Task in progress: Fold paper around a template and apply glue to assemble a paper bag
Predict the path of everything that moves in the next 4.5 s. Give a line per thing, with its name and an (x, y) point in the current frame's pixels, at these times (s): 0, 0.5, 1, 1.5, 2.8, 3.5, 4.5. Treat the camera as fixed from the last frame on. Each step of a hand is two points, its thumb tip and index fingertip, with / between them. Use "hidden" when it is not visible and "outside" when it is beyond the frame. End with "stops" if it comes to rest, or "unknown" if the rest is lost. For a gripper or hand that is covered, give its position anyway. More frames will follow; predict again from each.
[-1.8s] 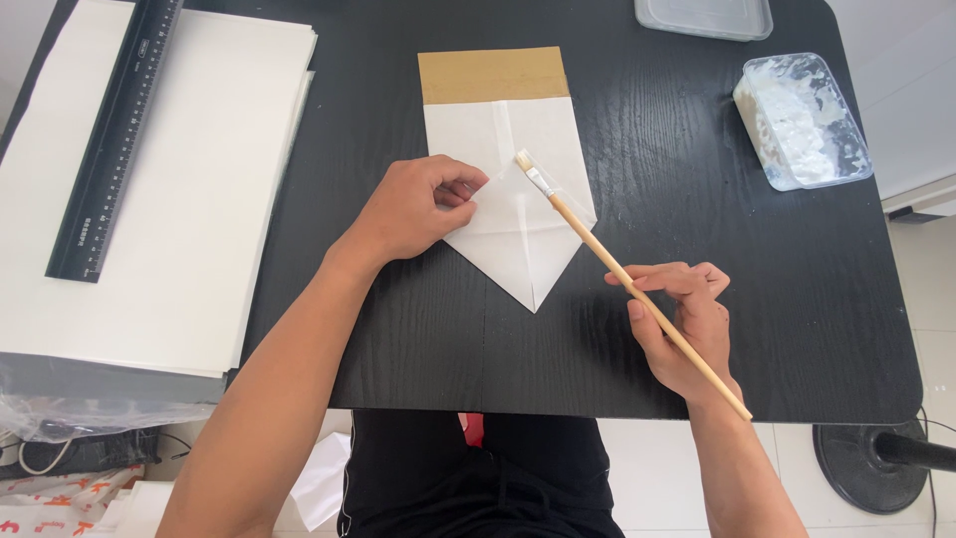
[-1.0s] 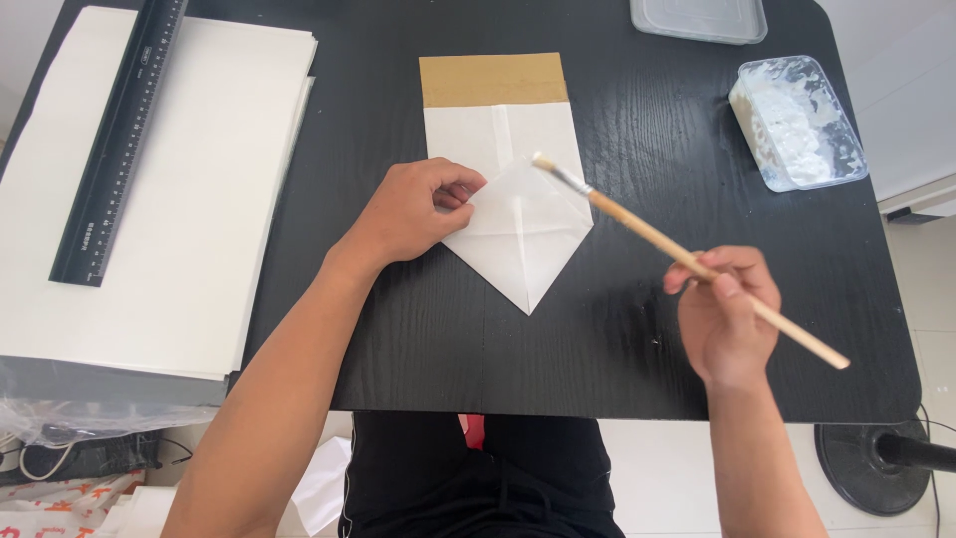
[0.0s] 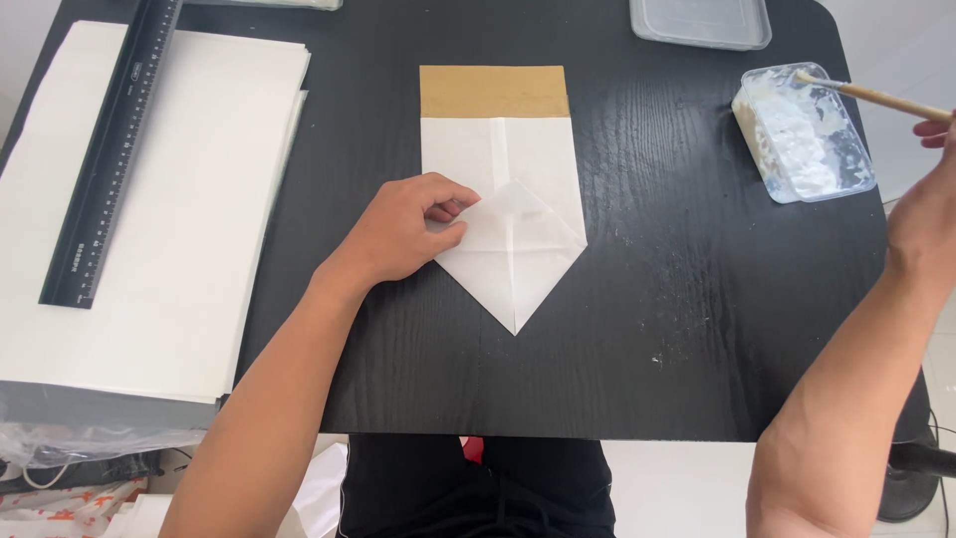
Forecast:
wooden-handled glue brush: (842, 137) (900, 140) (919, 107) (805, 129) (735, 156) (748, 112) (734, 129)

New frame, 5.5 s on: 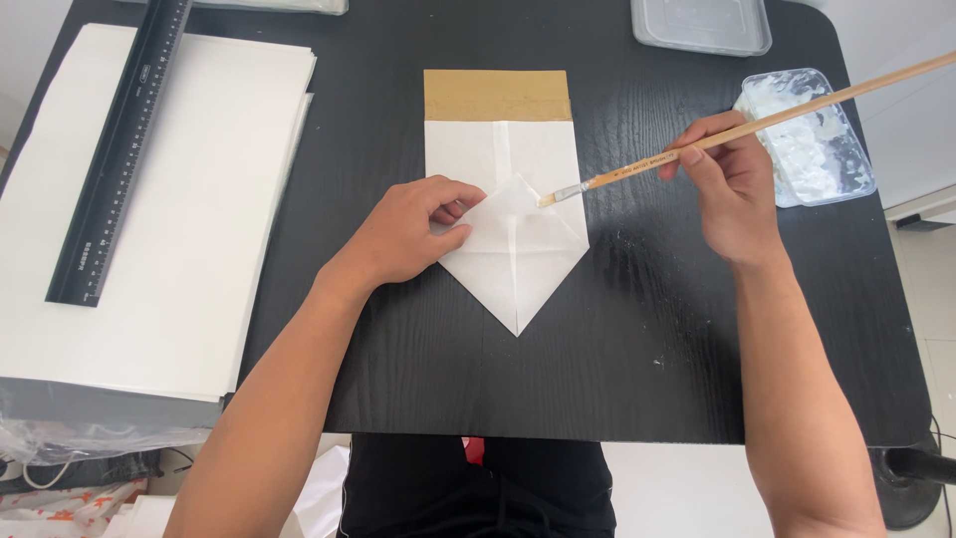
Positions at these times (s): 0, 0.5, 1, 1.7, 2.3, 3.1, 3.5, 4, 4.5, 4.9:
wooden-handled glue brush: (739, 130) (738, 135) (730, 141) (737, 139) (745, 184) (644, 316) stops
right hand: (685, 145)/(680, 143) (698, 141)/(693, 138) (678, 153)/(674, 147) (686, 150)/(680, 149) (719, 167)/(706, 157) (601, 278)/(606, 278) (596, 280)/(601, 280) (602, 277)/(606, 276) (598, 280)/(604, 276) (596, 283)/(600, 281)

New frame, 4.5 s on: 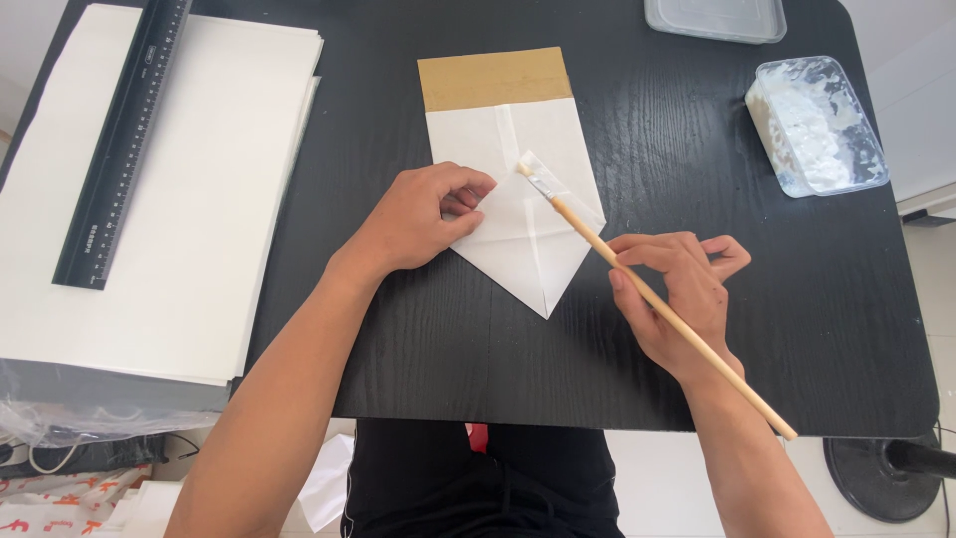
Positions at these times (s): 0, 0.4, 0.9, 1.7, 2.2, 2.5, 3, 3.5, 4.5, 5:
wooden-handled glue brush: (654, 300) (653, 302) (651, 299) (652, 305) (663, 295) (634, 317) (793, 219) (759, 93) (746, 119) (745, 123)
right hand: (610, 264)/(616, 260) (608, 267)/(612, 265) (606, 266)/(612, 261) (608, 275)/(617, 270) (622, 265)/(631, 260) (589, 279)/(592, 278) (765, 203)/(768, 193) (730, 87)/(726, 96) (685, 127)/(680, 132) (685, 130)/(679, 136)

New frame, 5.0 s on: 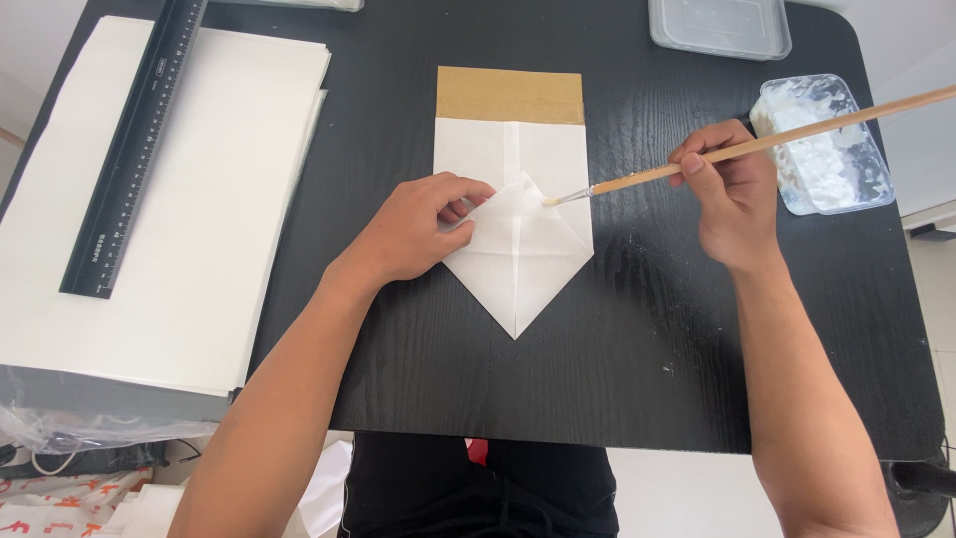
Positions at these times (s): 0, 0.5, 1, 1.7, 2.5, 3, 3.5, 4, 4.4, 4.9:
wooden-handled glue brush: (747, 146) (747, 152) (746, 155) (738, 163) (734, 146) (742, 152) (738, 154) (820, 131) (922, 172) (887, 219)
right hand: (687, 152)/(681, 157) (686, 154)/(680, 158) (685, 157)/(677, 162) (676, 160)/(668, 163) (682, 144)/(671, 155) (699, 148)/(701, 149) (702, 146)/(703, 148) (787, 116)/(796, 118) (911, 166)/(919, 163) (876, 214)/(922, 180)

